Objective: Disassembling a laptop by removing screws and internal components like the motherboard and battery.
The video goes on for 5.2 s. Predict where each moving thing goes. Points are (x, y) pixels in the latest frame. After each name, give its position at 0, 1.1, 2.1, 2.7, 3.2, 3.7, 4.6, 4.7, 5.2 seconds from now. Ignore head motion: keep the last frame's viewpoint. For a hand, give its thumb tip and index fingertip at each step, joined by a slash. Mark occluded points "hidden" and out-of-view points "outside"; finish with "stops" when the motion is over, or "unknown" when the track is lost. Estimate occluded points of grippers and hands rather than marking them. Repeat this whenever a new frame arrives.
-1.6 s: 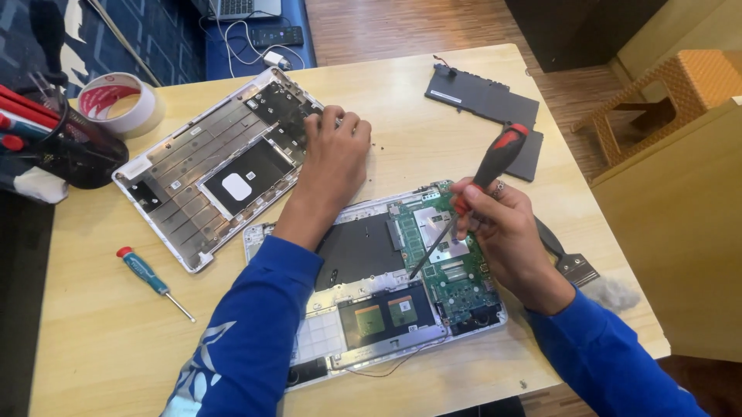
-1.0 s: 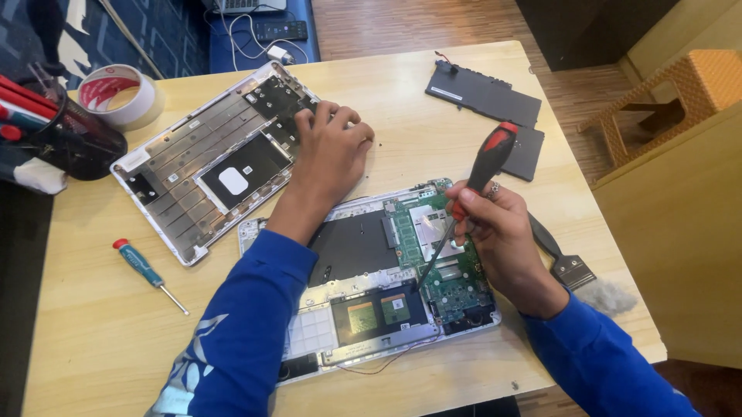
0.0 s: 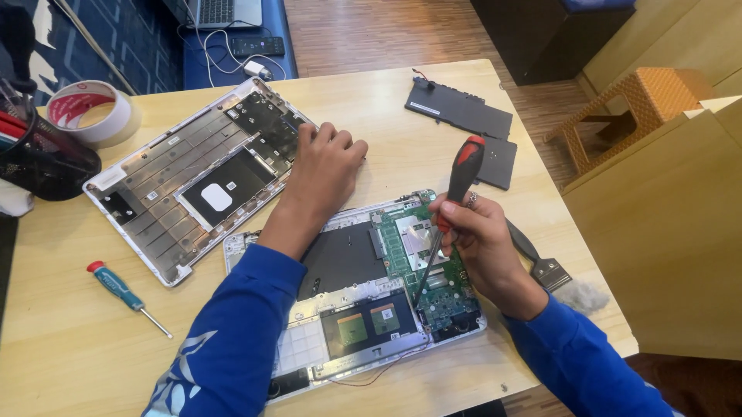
red and black screwdriver: (453, 202) (500, 186) (502, 187) (493, 237) (494, 242) (524, 200) (567, 182) (556, 189) (563, 196)
left hand: (357, 158)/(359, 156) (387, 209)/(386, 215) (381, 196)/(380, 213) (370, 190)/(374, 213) (370, 191)/(371, 212) (372, 194)/(385, 203) (421, 251)/(437, 222) stops
right hand: (445, 204)/(431, 206) (500, 183)/(487, 176) (490, 188)/(494, 173) (451, 232)/(478, 223) (455, 243)/(481, 227) (508, 191)/(529, 181) (544, 165)/(551, 176) (526, 176)/(542, 183) (530, 178)/(545, 185)

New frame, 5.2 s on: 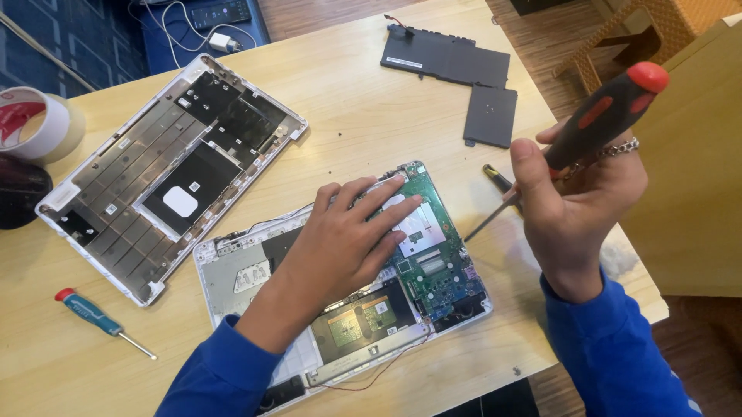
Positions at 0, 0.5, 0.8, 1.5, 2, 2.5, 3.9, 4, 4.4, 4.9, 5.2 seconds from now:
red and black screwdriver: (562, 156) (565, 162) (560, 162) (551, 158) (556, 139) (554, 135) (540, 144) (536, 148) (527, 152) (528, 166) (530, 170)
left hand: (401, 235)/(419, 200) (412, 255)/(434, 208) (412, 260)/(435, 225) (412, 261)/(437, 221) (412, 261)/(430, 222) (413, 259)/(431, 222) (419, 235)/(420, 213) (410, 231)/(416, 212) (398, 221)/(399, 221) (398, 224)/(396, 230) (398, 226)/(397, 230)
right hand: (520, 138)/(540, 144) (523, 147)/(542, 144) (512, 148)/(537, 144) (511, 142)/(530, 139) (517, 122)/(540, 125) (517, 120)/(535, 124) (533, 118)/(536, 131) (528, 125)/(530, 136) (514, 134)/(522, 135) (500, 151)/(523, 143) (506, 151)/(528, 144)

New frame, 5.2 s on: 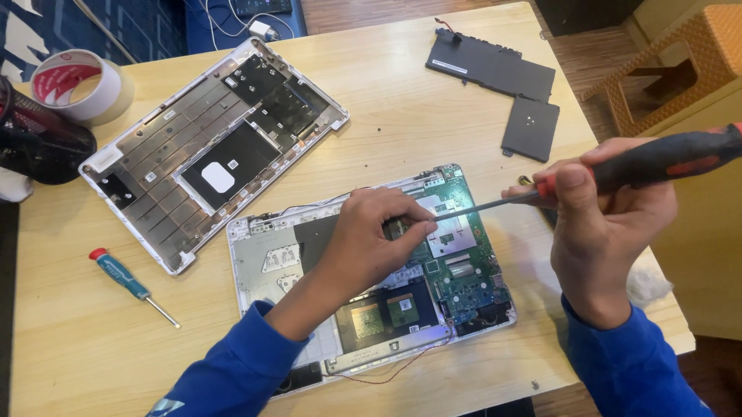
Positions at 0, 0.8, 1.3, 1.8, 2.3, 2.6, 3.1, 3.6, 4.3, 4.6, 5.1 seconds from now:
red and black screwdriver: (586, 182) (580, 187) (586, 176) (626, 172) (609, 172) (609, 175) (540, 174) (565, 163) (540, 152) (546, 170) (565, 162)
left hand: (435, 225)/(433, 230) (435, 225)/(434, 228) (445, 242)/(441, 192) (459, 273)/(468, 224) (451, 262)/(466, 222) (450, 263)/(468, 222) (503, 246)/(503, 198) (513, 219)/(511, 220) (506, 215)/(495, 206) (515, 231)/(508, 201) (515, 228)/(507, 204)
right hand: (564, 160)/(584, 156) (541, 167)/(576, 162) (556, 158)/(581, 151) (587, 141)/(602, 154) (571, 146)/(584, 161) (564, 147)/(576, 162) (503, 165)/(524, 193) (531, 200)/(524, 137) (476, 182)/(503, 175) (504, 203)/(513, 178) (511, 186)/(522, 181)

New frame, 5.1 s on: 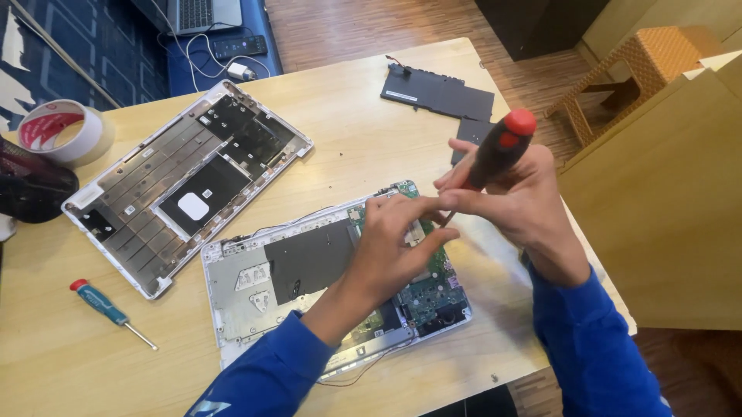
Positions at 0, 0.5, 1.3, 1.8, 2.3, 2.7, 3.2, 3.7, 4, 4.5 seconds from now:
red and black screwdriver: (481, 174) (487, 175) (477, 178) (520, 281) (510, 268) (509, 261) (527, 239) (565, 201) (598, 173) (587, 170)
open laptop chassis with green motherboard: (337, 284) (337, 284) (337, 284) (337, 284) (337, 284) (337, 284) (337, 284) (337, 284) (363, 264) (368, 290)
left hand: (457, 235)/(451, 214) (447, 231)/(449, 232) (450, 230)/(454, 215) (318, 162)/(331, 172) (321, 163)/(339, 166) (325, 157)/(333, 173) (318, 154)/(330, 164) (331, 143)/(339, 145) (377, 182)/(360, 194) (388, 212)/(359, 213)
right hand: (439, 198)/(449, 192) (459, 198)/(456, 174) (435, 187)/(450, 183) (477, 244)/(482, 255) (473, 238)/(472, 221) (467, 234)/(469, 213) (492, 210)/(490, 194) (529, 164)/(543, 159) (583, 126)/(569, 146) (591, 123)/(556, 144)

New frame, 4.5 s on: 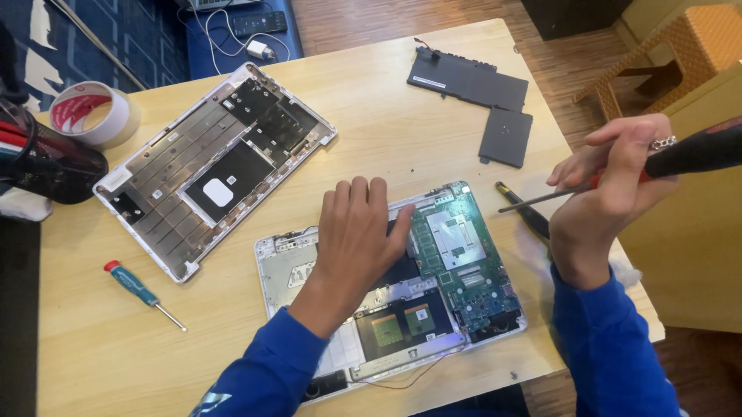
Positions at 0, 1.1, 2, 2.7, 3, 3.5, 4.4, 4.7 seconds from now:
red and black screwdriver: (632, 173) (436, 208) (433, 203) (533, 211) (530, 225) (516, 243) (500, 189) (493, 188)
open laptop chassis with green motherboard: (390, 286) (368, 286) (374, 290) (381, 285) stops
left hand: (410, 206)/(380, 205) (385, 169)/(372, 177) (377, 209)/(372, 205) (377, 197)/(395, 226) (379, 200)/(393, 230) (379, 201)/(387, 226) (394, 227)/(386, 207) (393, 224)/(387, 209)
right hand: (642, 123)/(598, 143) (413, 208)/(433, 225) (407, 206)/(430, 200) (527, 184)/(490, 206) (516, 202)/(500, 217) (494, 222)/(480, 230) (472, 168)/(465, 199) (465, 166)/(459, 195)

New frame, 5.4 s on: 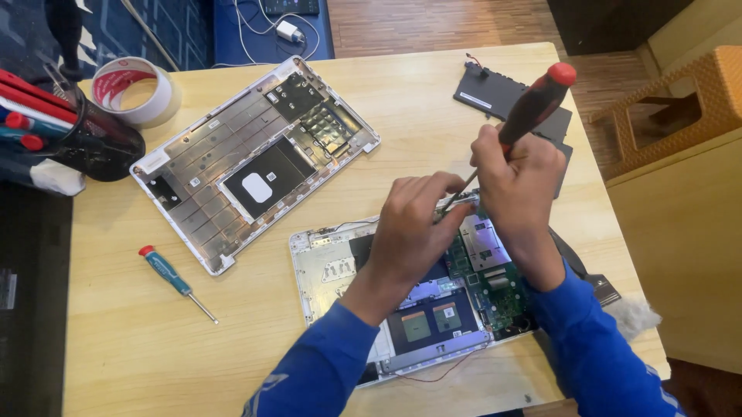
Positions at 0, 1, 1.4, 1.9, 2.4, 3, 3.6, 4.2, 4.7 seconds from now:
red and black screwdriver: (506, 139) (462, 161) (477, 169) (479, 171) (528, 183) (517, 167) (505, 197) (473, 189) (437, 145)
left hand: (474, 208)/(466, 187) (449, 198)/(459, 190) (465, 211)/(465, 186) (458, 206)/(464, 211) (465, 212)/(470, 203) (461, 213)/(465, 207) (464, 219)/(462, 219) (457, 215)/(452, 226) (450, 198)/(461, 185)
right hand: (488, 128)/(478, 168) (454, 195)/(455, 144) (443, 184)/(464, 179) (455, 189)/(460, 180) (494, 187)/(479, 144) (470, 182)/(493, 171) (457, 193)/(484, 195) (431, 199)/(472, 208) (483, 192)/(497, 164)

